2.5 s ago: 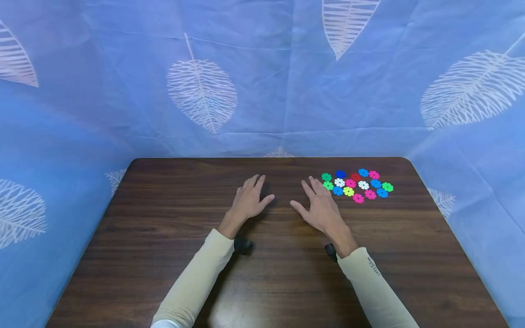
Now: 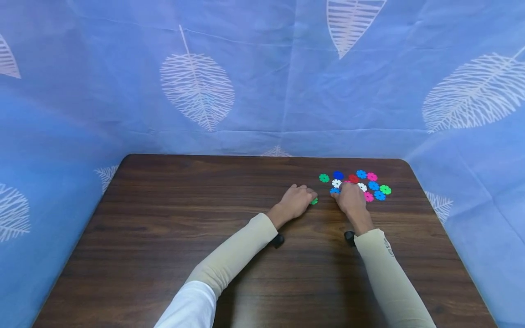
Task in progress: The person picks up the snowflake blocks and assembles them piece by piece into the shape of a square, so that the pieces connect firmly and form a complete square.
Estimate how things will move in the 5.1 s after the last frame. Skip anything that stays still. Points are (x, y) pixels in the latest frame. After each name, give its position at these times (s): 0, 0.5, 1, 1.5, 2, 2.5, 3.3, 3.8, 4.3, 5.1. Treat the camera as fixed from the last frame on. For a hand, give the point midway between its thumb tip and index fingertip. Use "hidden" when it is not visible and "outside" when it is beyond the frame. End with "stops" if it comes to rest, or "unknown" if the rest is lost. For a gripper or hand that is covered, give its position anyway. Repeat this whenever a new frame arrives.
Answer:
light green snowflake block: (313, 200) (313, 202) (308, 205) (290, 209) (283, 214) (283, 213) (281, 214) (276, 220) (273, 223) (262, 228)
light blue snowflake block: (335, 192) (336, 198) (329, 200) (313, 200) (297, 210) (295, 213) (291, 214) (285, 220) (283, 223) (268, 226)
left hand: (320, 199) (318, 200) (315, 199) (298, 212) (290, 216) (290, 215) (288, 216) (283, 222) stops
right hand: (343, 197) (346, 198) (337, 198) (322, 199) (308, 206) (305, 209) (301, 210) (294, 216) (292, 219) (319, 211)

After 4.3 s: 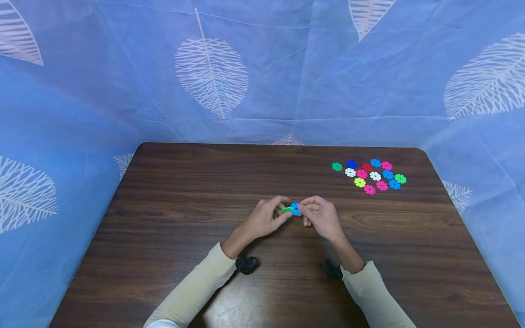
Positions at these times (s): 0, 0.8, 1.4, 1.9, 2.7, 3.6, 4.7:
light green snowflake block: (286, 210) (275, 214) (268, 215) (265, 213) (261, 206) (267, 208) (273, 217)
light blue snowflake block: (296, 210) (281, 212) (274, 213) (272, 211) (267, 204) (273, 206) (279, 215)
pink snowflake block: (370, 190) (370, 190) (369, 188) (369, 187) (372, 188) (312, 202) (291, 210)
left hand: (297, 208) (294, 211) (287, 212) (284, 210) (279, 204) (285, 207) (293, 218)
right hand: (305, 206) (331, 199) (374, 188) (376, 187) (380, 186) (321, 200) (298, 208)

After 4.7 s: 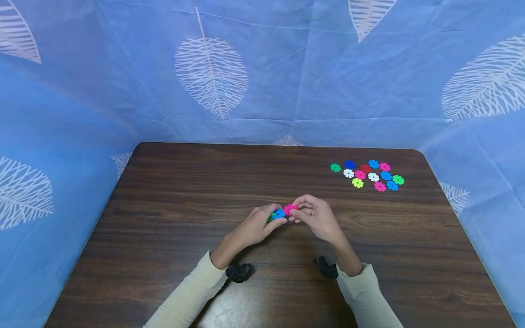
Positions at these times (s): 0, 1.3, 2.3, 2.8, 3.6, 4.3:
light green snowflake block: (272, 217) (271, 217) (266, 218) (262, 218) stops
light blue snowflake block: (278, 215) (278, 214) (273, 215) (269, 216) stops
pink snowflake block: (290, 210) (286, 211) (284, 213) (280, 214) stops
left hand: (292, 218) (293, 216) (288, 217) (283, 217) stops
right hand: (297, 209) (296, 209) (322, 205) (364, 191) (366, 187) (373, 185)

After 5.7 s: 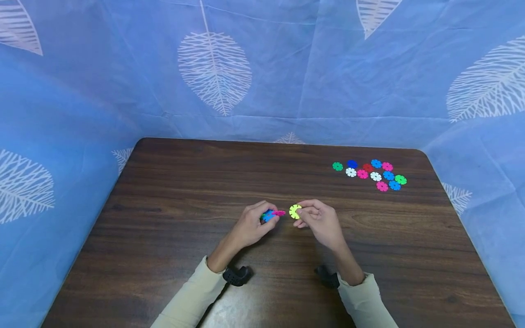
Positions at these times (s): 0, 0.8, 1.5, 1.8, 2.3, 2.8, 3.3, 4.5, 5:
light blue snowflake block: (269, 216) (272, 219) (269, 221) (269, 222) (263, 222) (262, 224) (260, 224) (256, 221) (256, 218)
pink snowflake block: (279, 213) (281, 216) (278, 218) (278, 220) (272, 218) (270, 220) (268, 220) (265, 218) (264, 215)
yellow snowflake block: (295, 211) (291, 214) (287, 215) (287, 217) (282, 216) (280, 217) (278, 217) (275, 215) (275, 213)
pink snowflake block: (382, 186) (382, 186) (382, 186) (382, 186) (382, 186) (382, 186) (381, 185) (379, 192) (338, 205)
left hand: (284, 217) (287, 219) (285, 222) (286, 224) (279, 223) (277, 224) (275, 224) (272, 221) (270, 219)
right hand: (304, 208) (300, 211) (294, 213) (299, 211) (335, 207) (381, 190) (389, 182) (382, 193) (342, 206)

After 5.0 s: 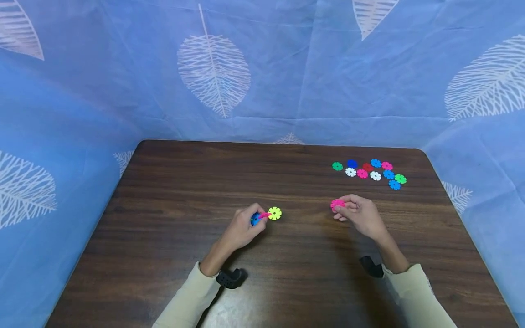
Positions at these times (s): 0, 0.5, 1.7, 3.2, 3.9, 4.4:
light green snowflake block: hidden hidden hidden (251, 222) (249, 231) (247, 237)
pink snowflake block: (264, 215) (270, 218) (272, 223) (261, 213) (254, 215) (248, 216)
yellow snowflake block: (275, 213) (281, 217) (283, 222) (270, 208) (260, 207) (253, 208)
pink snowflake block: (338, 205) (306, 211) (293, 217) (277, 201) (263, 197) (255, 198)
left hand: (271, 219) (276, 223) (279, 227) (273, 207) (268, 210) (266, 207)
right hand: (342, 206) (309, 213) (297, 219) (356, 201) (406, 189) (400, 187)

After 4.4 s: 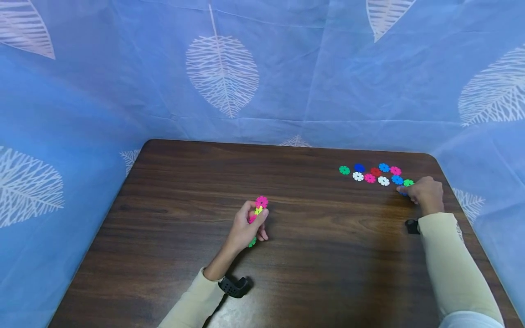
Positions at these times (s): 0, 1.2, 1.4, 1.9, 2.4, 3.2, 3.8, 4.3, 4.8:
light green snowflake block: (252, 241) (251, 244) (251, 245) (252, 247) (258, 253) (258, 257) (261, 255) stops
light blue snowflake block: hidden (252, 233) (252, 234) (253, 238) (260, 244) (261, 245) (263, 246) (261, 243) hidden
pink snowflake block: (253, 219) (256, 223) (256, 223) (257, 226) (263, 232) (266, 236) (266, 234) (265, 232) (262, 231)
yellow snowflake block: (258, 210) (252, 214) (253, 214) (255, 217) (262, 221) (265, 226) (269, 224) hidden hidden
pink snowflake block: (262, 201) (254, 202) (254, 202) (257, 205) (265, 211) (267, 215) (265, 213) (260, 210) (258, 211)
light blue snowflake block: (402, 190) (385, 200) (361, 203) (307, 211) (280, 213) (278, 217) (276, 215) (271, 212) (269, 212)
left hand: (272, 210) (262, 206) (261, 207) (264, 210) (271, 216) (274, 220) (275, 218) (271, 209) (268, 206)
right hand: (409, 193) (393, 199) (370, 203) (314, 213) (287, 215) (284, 219) (282, 217) (316, 216) (355, 208)

